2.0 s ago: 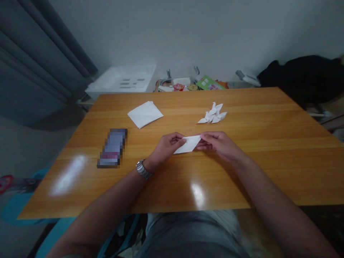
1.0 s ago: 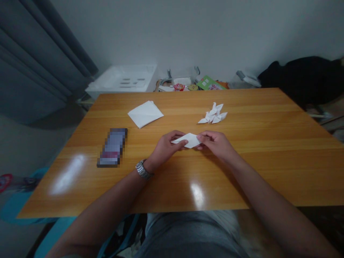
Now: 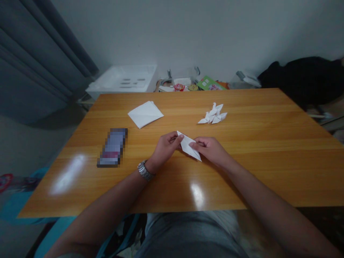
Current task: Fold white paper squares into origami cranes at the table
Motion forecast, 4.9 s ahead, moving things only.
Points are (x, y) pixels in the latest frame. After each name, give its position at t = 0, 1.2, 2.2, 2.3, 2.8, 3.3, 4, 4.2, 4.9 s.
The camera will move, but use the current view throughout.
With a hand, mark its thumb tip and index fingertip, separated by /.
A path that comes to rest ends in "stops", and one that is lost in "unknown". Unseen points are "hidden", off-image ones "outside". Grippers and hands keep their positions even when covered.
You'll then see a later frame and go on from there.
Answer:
left hand: (185, 136)/(185, 141) (181, 133)/(180, 137) (183, 139)/(185, 138) (183, 140)/(186, 138) (186, 148)/(189, 144) (187, 150)/(191, 143) (188, 149)/(191, 143) (188, 149)/(191, 143) (186, 156)/(190, 144)
right hand: (189, 144)/(194, 151) (191, 142)/(189, 144) (196, 136)/(193, 136) (195, 137)/(192, 138) (194, 140)/(190, 138) (190, 152)/(189, 137) (205, 150)/(205, 136) (208, 147)/(208, 133) (193, 155)/(192, 138)

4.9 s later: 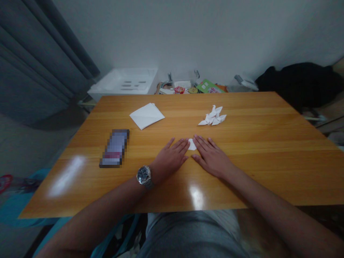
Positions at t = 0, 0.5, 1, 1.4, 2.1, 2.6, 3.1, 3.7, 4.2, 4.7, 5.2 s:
partly folded white origami paper: (192, 144) (191, 144) (190, 144) (191, 144) (192, 144) (192, 155) (195, 156) (197, 154) stops
left hand: (187, 157)/(190, 145) (177, 158)/(179, 147) (184, 146)/(184, 138) (190, 145)/(190, 140) (191, 147)/(189, 142) (195, 144)/(193, 144) (192, 139)/(194, 138) (193, 140)/(193, 141) (194, 141)/(193, 142) (192, 138)/(189, 144) (195, 140)/(193, 144)
right hand: (194, 156)/(192, 140) (193, 156)/(193, 139) (195, 149)/(192, 140) (192, 148)/(192, 139) (198, 141)/(199, 142) (196, 144)/(197, 148) (194, 147)/(195, 152) (195, 145)/(193, 150) (192, 149)/(191, 152) (191, 151)/(194, 155) (192, 148)/(192, 153)

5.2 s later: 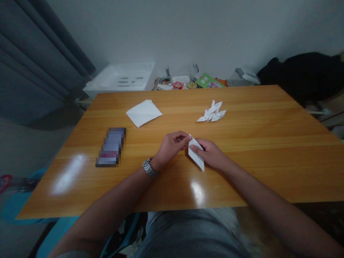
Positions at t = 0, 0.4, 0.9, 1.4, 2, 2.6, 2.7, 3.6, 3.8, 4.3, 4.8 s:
partly folded white origami paper: (196, 153) (194, 150) (194, 146) (191, 141) (188, 137) (187, 136) (187, 136) (192, 135) (190, 137) stops
left hand: (193, 137)/(191, 141) (191, 135)/(189, 138) (191, 136)/(189, 139) (188, 132)/(187, 136) (187, 131)/(182, 142) (185, 130)/(183, 137) (186, 131)/(184, 132) (184, 136)/(185, 134) (182, 137)/(185, 137) (185, 144)/(189, 141) (187, 146)/(189, 139)
right hand: (190, 146)/(190, 150) (189, 149)/(191, 152) (189, 148)/(189, 147) (189, 147)/(190, 147) (189, 150)/(188, 154) (192, 146)/(190, 150) (192, 145)/(193, 149) (199, 139)/(196, 135) (199, 142)/(194, 138) (197, 144)/(192, 141) (196, 147)/(191, 146)

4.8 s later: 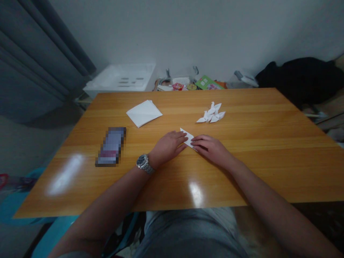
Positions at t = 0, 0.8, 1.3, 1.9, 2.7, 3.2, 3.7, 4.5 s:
left hand: (187, 146)/(188, 140) (190, 147)/(190, 140) (189, 148)/(192, 141) (189, 146)/(186, 147) (187, 148)/(190, 142) (190, 150)/(190, 143) (187, 145)/(189, 143) (188, 141)/(186, 142)
right hand: (195, 147)/(190, 147) (195, 145)/(192, 140) (199, 143)/(196, 144) (198, 147)/(195, 147) (197, 153)/(195, 155) (197, 147)/(195, 149) (195, 149)/(191, 144) (194, 141)/(194, 142)

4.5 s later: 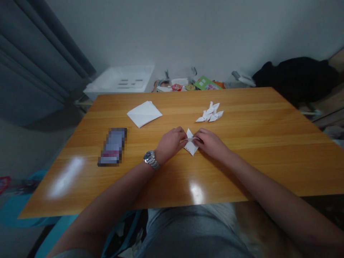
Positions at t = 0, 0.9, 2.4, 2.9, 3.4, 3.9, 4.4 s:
left hand: (188, 140)/(186, 141) (188, 136)/(186, 133) (185, 137)/(182, 136) (188, 135)/(184, 137) (188, 135)/(188, 137) stops
right hand: (194, 140)/(194, 141) (194, 139)/(193, 134) (194, 137)/(194, 135) (192, 135)/(192, 135) (193, 136)/(192, 134) (195, 139)/(192, 136) (194, 141)/(192, 137)

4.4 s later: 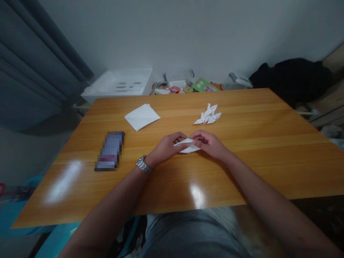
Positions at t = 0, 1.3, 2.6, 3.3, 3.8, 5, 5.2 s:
partly folded white origami paper: (188, 145) (189, 149) (186, 150) (187, 156) (185, 153) (187, 154) (190, 150)
left hand: (189, 146)/(188, 141) (188, 141)/(187, 143) (187, 142)/(184, 144) (189, 147)/(187, 149) (188, 146)/(186, 148) (189, 145)/(189, 146) (192, 148)/(193, 141)
right hand: (192, 143)/(191, 140) (190, 145)/(190, 142) (194, 143)/(190, 146) (190, 147)/(189, 149) (193, 147)/(189, 150) (190, 148)/(190, 150) (193, 144)/(192, 145)

